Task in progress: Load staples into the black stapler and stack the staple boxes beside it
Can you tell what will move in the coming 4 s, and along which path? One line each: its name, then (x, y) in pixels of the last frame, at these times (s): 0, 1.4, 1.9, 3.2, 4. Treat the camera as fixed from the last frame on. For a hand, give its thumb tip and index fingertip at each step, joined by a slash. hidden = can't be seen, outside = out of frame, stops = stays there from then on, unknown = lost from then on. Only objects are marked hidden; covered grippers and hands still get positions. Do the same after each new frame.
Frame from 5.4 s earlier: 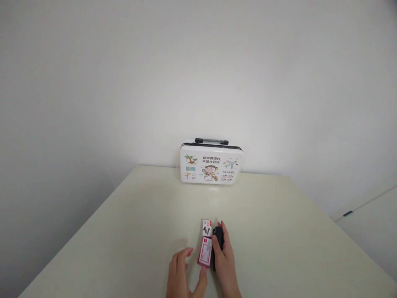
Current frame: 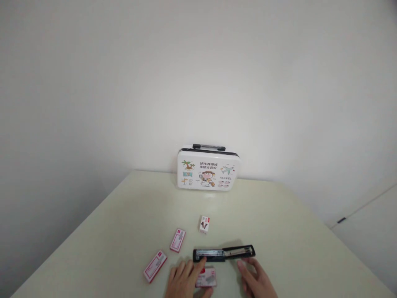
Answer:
black stapler: (223, 254) (220, 256) (212, 236) (158, 241) (158, 241)
pink staple box with framed label: (178, 239) (178, 238) (194, 224) (142, 231) (142, 231)
pink staple box with red corner: (206, 277) (182, 266) (201, 243) (145, 254) (145, 254)
small white staple box: (204, 224) (204, 224) (203, 226) (150, 231) (150, 231)
left hand: (208, 288)/(205, 258) (182, 269)/(182, 239) (204, 243)/(199, 222) (198, 270)/(201, 248) (201, 272)/(202, 247)
right hand: (242, 255)/(238, 260) (219, 258)/(222, 252) (209, 229)/(211, 228) (220, 268)/(222, 245) (214, 276)/(215, 251)

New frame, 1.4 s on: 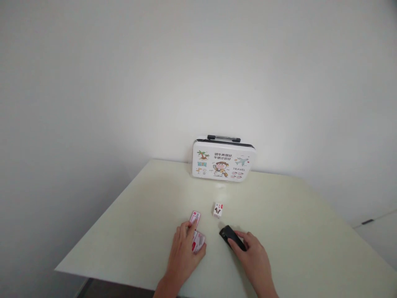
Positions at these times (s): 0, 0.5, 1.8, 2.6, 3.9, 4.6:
black stapler: (233, 238) (225, 220) (178, 220) stops
pink staple box with framed label: (194, 219) (208, 209) (164, 210) stops
pink staple box with red corner: (198, 242) (215, 225) (168, 228) stops
small white staple box: (218, 209) (217, 211) (171, 210) stops
left hand: (199, 244)/(199, 220) (217, 226)/(214, 207) (212, 247)/(216, 229) (215, 249)/(216, 229) (215, 249)/(216, 229) unknown
right hand: (232, 239)/(234, 235) (223, 214)/(224, 214) (232, 248)/(234, 229) (227, 253)/(228, 233) stops

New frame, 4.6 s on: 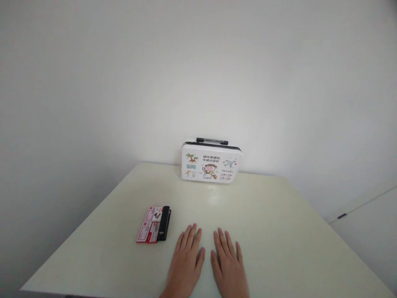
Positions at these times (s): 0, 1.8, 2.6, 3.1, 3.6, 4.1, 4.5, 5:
black stapler: (164, 223) (202, 229) (213, 222) stops
pink staple box with red corner: (153, 232) (153, 232) (153, 232) (155, 228) (204, 254) (210, 252) stops
right hand: (213, 253)/(215, 233) (201, 237)/(195, 219) (244, 228)/(234, 223) (217, 261)/(213, 255) (209, 247)/(212, 258) (217, 248)/(215, 245) (215, 252)/(208, 252) (216, 252)/(212, 250)

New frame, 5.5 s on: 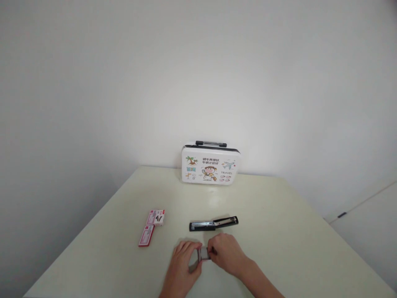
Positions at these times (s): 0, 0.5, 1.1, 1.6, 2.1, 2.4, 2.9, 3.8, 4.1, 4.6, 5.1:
black stapler: (213, 224) (213, 224) (213, 224) (218, 233) (220, 239) (220, 238) (213, 241) (229, 238) (215, 242) stops
pink staple box with framed label: (146, 235) (146, 235) (146, 235) (146, 235) (146, 235) (146, 235) (146, 235) (146, 235) (146, 235) (152, 240) (186, 272)
pink staple box with red corner: (206, 253) (214, 253) (218, 260) (216, 262) (216, 262) (216, 262) (216, 262) (196, 251) (208, 251) stops
left hand: (198, 264)/(204, 249) (197, 263)/(202, 246) (208, 256)/(210, 253) (205, 243)/(204, 235) (206, 248)/(205, 240) (205, 249)/(206, 240) (207, 250)/(207, 241) (192, 268)/(203, 239) (209, 270)/(212, 236) (153, 245)/(150, 231) (175, 288)/(188, 250)
right hand: (215, 255)/(210, 256) (228, 251)/(225, 253) (219, 266)/(213, 260) (216, 243)/(212, 240) (213, 241)/(211, 237) (212, 251)/(209, 244) (221, 237)/(221, 233) (229, 238)/(228, 238) (218, 246)/(214, 241) stops

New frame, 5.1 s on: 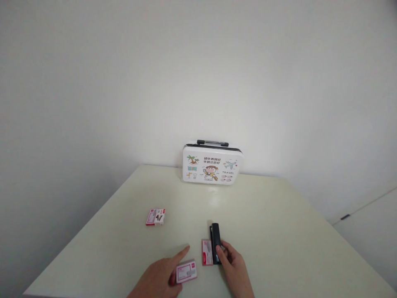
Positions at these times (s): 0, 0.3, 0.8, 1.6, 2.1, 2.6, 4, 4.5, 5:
black stapler: (216, 243) (215, 242) (216, 243) (216, 245) (216, 249) hidden (215, 250) (217, 249) (237, 248)
pink staple box with framed label: (186, 272) (189, 269) (199, 256) (207, 253) (208, 255) (207, 256) hidden hidden hidden
pink staple box with framed label: (151, 217) (151, 217) (151, 217) (151, 217) (151, 217) (151, 234) (207, 256) (209, 259) (231, 254)
small white staple box: (160, 216) (160, 216) (160, 216) (160, 216) (160, 216) (160, 216) (202, 229) (207, 236) (226, 232)
left hand: (175, 288)/(188, 250) (194, 281)/(184, 269) (202, 271)/(206, 244) (214, 277)/(211, 237) (199, 260)/(200, 234) (152, 242)/(155, 223) (202, 234)/(204, 222) (203, 239)/(202, 229) unknown
right hand: (219, 247)/(216, 243) (218, 247)/(216, 242) (218, 249)/(215, 245) (219, 250)/(215, 247) (217, 255)/(215, 251) unknown

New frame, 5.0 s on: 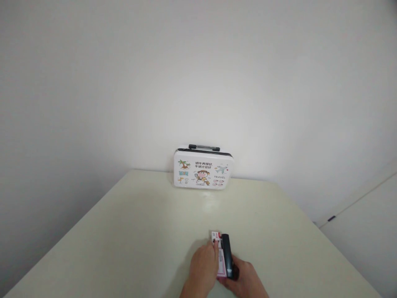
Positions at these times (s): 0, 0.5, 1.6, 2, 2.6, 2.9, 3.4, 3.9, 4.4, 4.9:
black stapler: (227, 255) (265, 248) (264, 249) (264, 249) (264, 249) (264, 249) (264, 249) (264, 249) (242, 249) (208, 246)
pink staple box with framed label: (221, 262) (260, 255) (259, 256) (259, 256) (259, 256) (259, 256) (259, 256) (259, 256) (237, 256) (194, 255)
pink staple box with red corner: (252, 261) (252, 261) (252, 261) (252, 261) (252, 261) (252, 261) (252, 261) (252, 261) (231, 261) hidden
small white staple box: (216, 238) (249, 234) (248, 236) (248, 236) (248, 236) (248, 236) (248, 236) (248, 236) (230, 236) (194, 234)
right hand: (222, 277)/(219, 262) (267, 272)/(263, 250) (199, 270)/(202, 248) stops

